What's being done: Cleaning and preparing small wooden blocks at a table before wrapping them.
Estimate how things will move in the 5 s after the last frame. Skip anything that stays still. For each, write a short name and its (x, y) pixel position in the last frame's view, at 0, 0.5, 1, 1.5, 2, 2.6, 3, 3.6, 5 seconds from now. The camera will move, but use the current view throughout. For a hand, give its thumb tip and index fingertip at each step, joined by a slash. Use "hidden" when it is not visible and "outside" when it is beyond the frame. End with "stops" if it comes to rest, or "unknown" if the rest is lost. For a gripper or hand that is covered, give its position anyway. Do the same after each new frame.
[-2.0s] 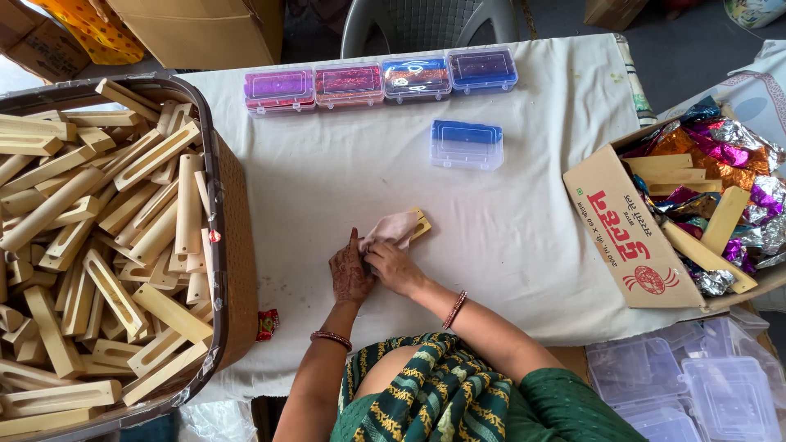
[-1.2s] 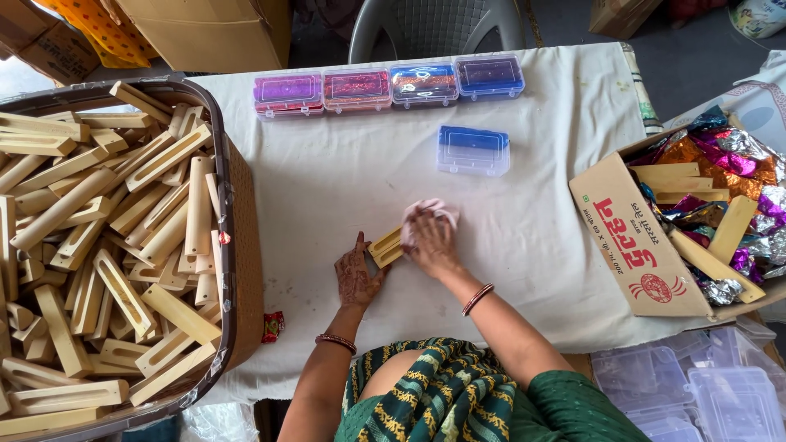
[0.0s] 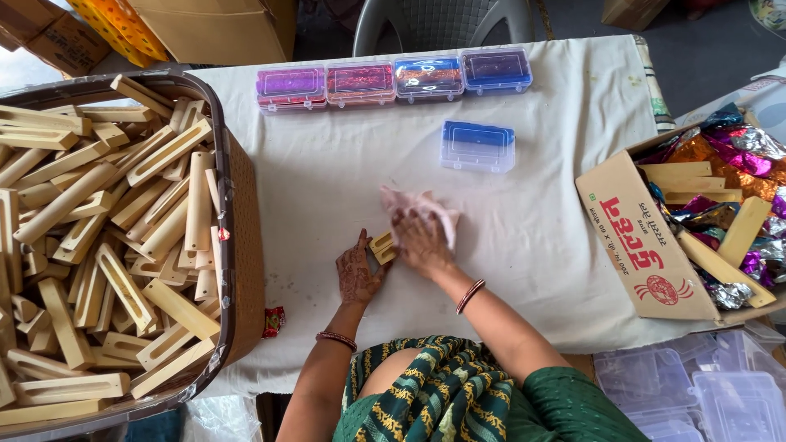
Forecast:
pair of slotted wooden blocks: (394, 242) (398, 245) (397, 246) (404, 245) (418, 243) (421, 239) (417, 250) (399, 253) (399, 253)
pale pink cloth: (422, 214) (446, 205) (446, 205) (446, 207) (394, 231) (391, 235) (442, 219) (417, 240) (429, 224)
left hand: (384, 270)/(362, 230) (381, 267)/(374, 257) (380, 273)/(371, 251) (377, 252)/(373, 241) (396, 270)/(390, 243) (392, 270)/(378, 229) (424, 266)/(416, 230) (471, 379)/(520, 354) (482, 250)/(480, 219)
right hand: (392, 245)/(392, 211) (420, 246)/(409, 218) (421, 252)/(416, 228) (439, 230)/(440, 216) (393, 254)/(392, 246) (381, 264)/(391, 240) (439, 231)/(454, 222) (406, 255)/(407, 232) (418, 241)/(426, 218)

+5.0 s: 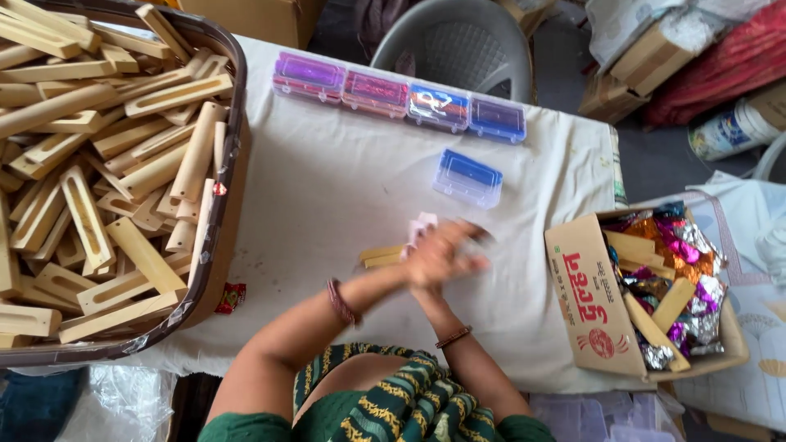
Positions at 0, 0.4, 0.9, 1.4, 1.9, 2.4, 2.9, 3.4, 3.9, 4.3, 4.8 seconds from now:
pair of slotted wooden blocks: (388, 255) (410, 242) (402, 253) (397, 263) (395, 268) (419, 242) (406, 244) (383, 264) (403, 254) (414, 252) (402, 252)
pale pink cloth: (424, 236) (448, 239) (432, 241) (422, 261) (425, 248) (409, 249) (398, 250) (429, 264) (438, 262) (417, 240) (440, 259)
left hand: (484, 268)/(486, 239) (400, 251)/(400, 233) (392, 249)/(402, 251) (390, 255)/(402, 256) (396, 254)/(408, 256) (394, 247)/(407, 248) (389, 261)/(390, 247) (375, 277)/(371, 257) (384, 271)/(385, 244) (398, 249)/(410, 253) (390, 251)/(396, 252)
right hand: (409, 249)/(421, 230) (442, 238)/(453, 223) (433, 221)/(449, 196) (437, 223)/(433, 222) (399, 243)/(406, 228) (374, 284)/(377, 254) (390, 248)/(393, 245) (391, 265)/(390, 248) (427, 264)/(440, 235) (399, 272)/(400, 253) (431, 250)/(433, 243)

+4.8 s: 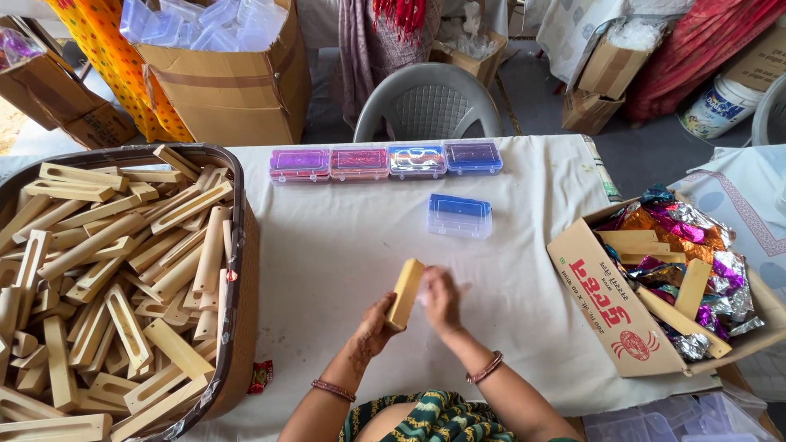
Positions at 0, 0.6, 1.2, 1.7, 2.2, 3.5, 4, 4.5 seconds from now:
pair of slotted wooden blocks: (404, 293) (411, 296) (392, 294) (390, 300) (399, 296) (412, 300) (407, 310) (397, 295)
pale pink cloth: (436, 291) (426, 269) (419, 285) (415, 306) (399, 307) (440, 279) (423, 277) (423, 274)
left hand: (392, 295)/(399, 295) (401, 296)/(412, 291) (388, 310)/(371, 293) (378, 318)/(369, 298) (368, 324)/(368, 297) (396, 297)/(408, 306) (397, 305)/(407, 303) (381, 317)/(370, 298)
right hand: (425, 284)/(425, 277) (422, 268)/(425, 254) (428, 288)/(410, 287) (420, 297)/(410, 284) (379, 326)/(374, 294) (441, 259)/(441, 257) (418, 277)/(422, 270) (417, 281)/(414, 268)

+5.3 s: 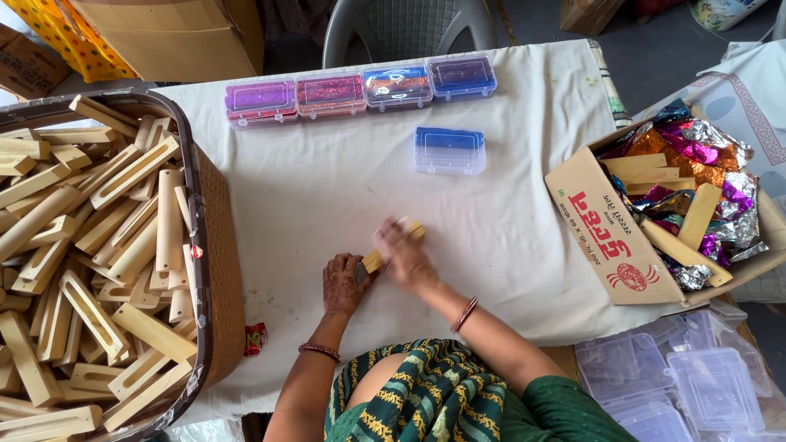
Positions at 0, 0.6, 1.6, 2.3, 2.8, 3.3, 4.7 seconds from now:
pair of slotted wooden blocks: (392, 248) (404, 242) (403, 238) (383, 257) (384, 260) (382, 262) (396, 259)
pale pink cloth: (392, 238) (418, 259) (465, 220) (469, 230) stops
blue and silver foil sheet: (672, 113) (672, 113) (672, 113) (672, 113) (672, 113) (669, 123) (595, 136)
left hand: (371, 279)/(361, 258) (391, 280)/(375, 231) (392, 258)/(397, 237) (374, 281)/(362, 252) (373, 282)/(365, 258) (372, 283)/(364, 260) (388, 254)/(377, 236)
right hand: (380, 256)/(379, 229) (386, 270)/(382, 241) (448, 229)/(461, 206) (686, 155)/(689, 156) (619, 140)/(624, 138) (621, 120)/(643, 119) (500, 158)/(524, 135)

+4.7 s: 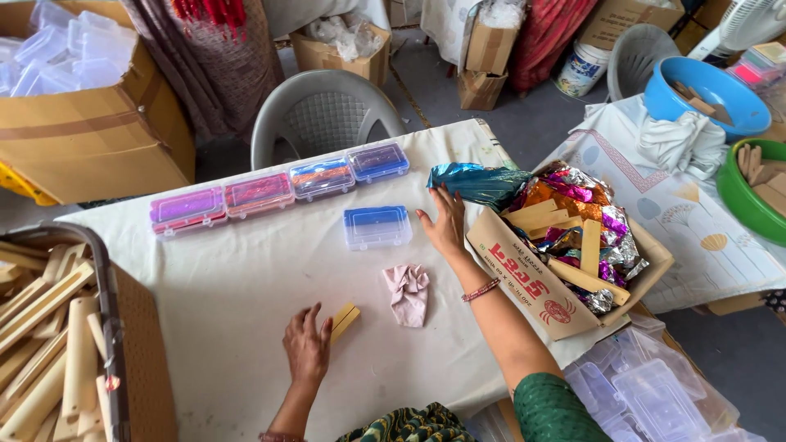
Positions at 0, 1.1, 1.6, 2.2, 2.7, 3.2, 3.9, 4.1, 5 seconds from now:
blue and silver foil sheet: (478, 184) (329, 334) (324, 341) (322, 307) (321, 300) (327, 313) (330, 321) (331, 318) (324, 319)
left hand: (329, 321)/(315, 305) (295, 301)/(294, 288) (267, 320)/(253, 313) (294, 291)/(291, 267) (336, 351)/(328, 321) (339, 365)/(324, 342) (323, 360)/(316, 336) (339, 362)/(335, 321) (307, 326)/(303, 332)
right hand: (416, 211)/(432, 188) (338, 252)/(337, 241) (366, 306)/(355, 295) (366, 328)/(351, 311) (365, 330)/(350, 312) (380, 375)/(367, 355) (365, 314)/(361, 307) (363, 314)/(358, 307) (358, 306)/(359, 296)

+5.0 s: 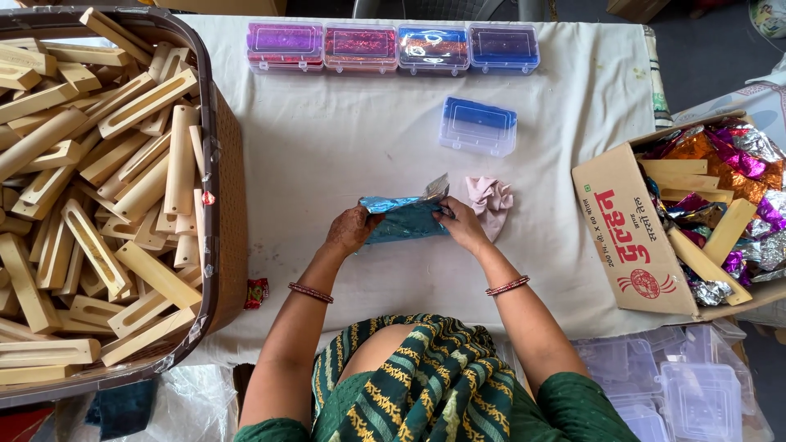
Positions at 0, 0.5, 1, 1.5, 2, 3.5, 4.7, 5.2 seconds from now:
blue and silver foil sheet: (404, 215) (402, 213) (390, 223) (408, 219) (406, 228) (414, 240) (406, 213) (408, 208)
left hand: (383, 216)/(376, 220) (377, 214)/(372, 204) (361, 220)/(358, 212) (396, 252)/(392, 243) (388, 244)/(383, 229) (391, 257)/(387, 247) (393, 228)/(380, 210) (407, 221)/(399, 211)
right hand: (434, 214)/(437, 206) (407, 242)/(398, 233) (401, 244)/(400, 216) (413, 231)/(410, 218) (418, 240)/(420, 217) (417, 247)/(414, 224) (425, 224)/(427, 209) (421, 212)/(412, 200)

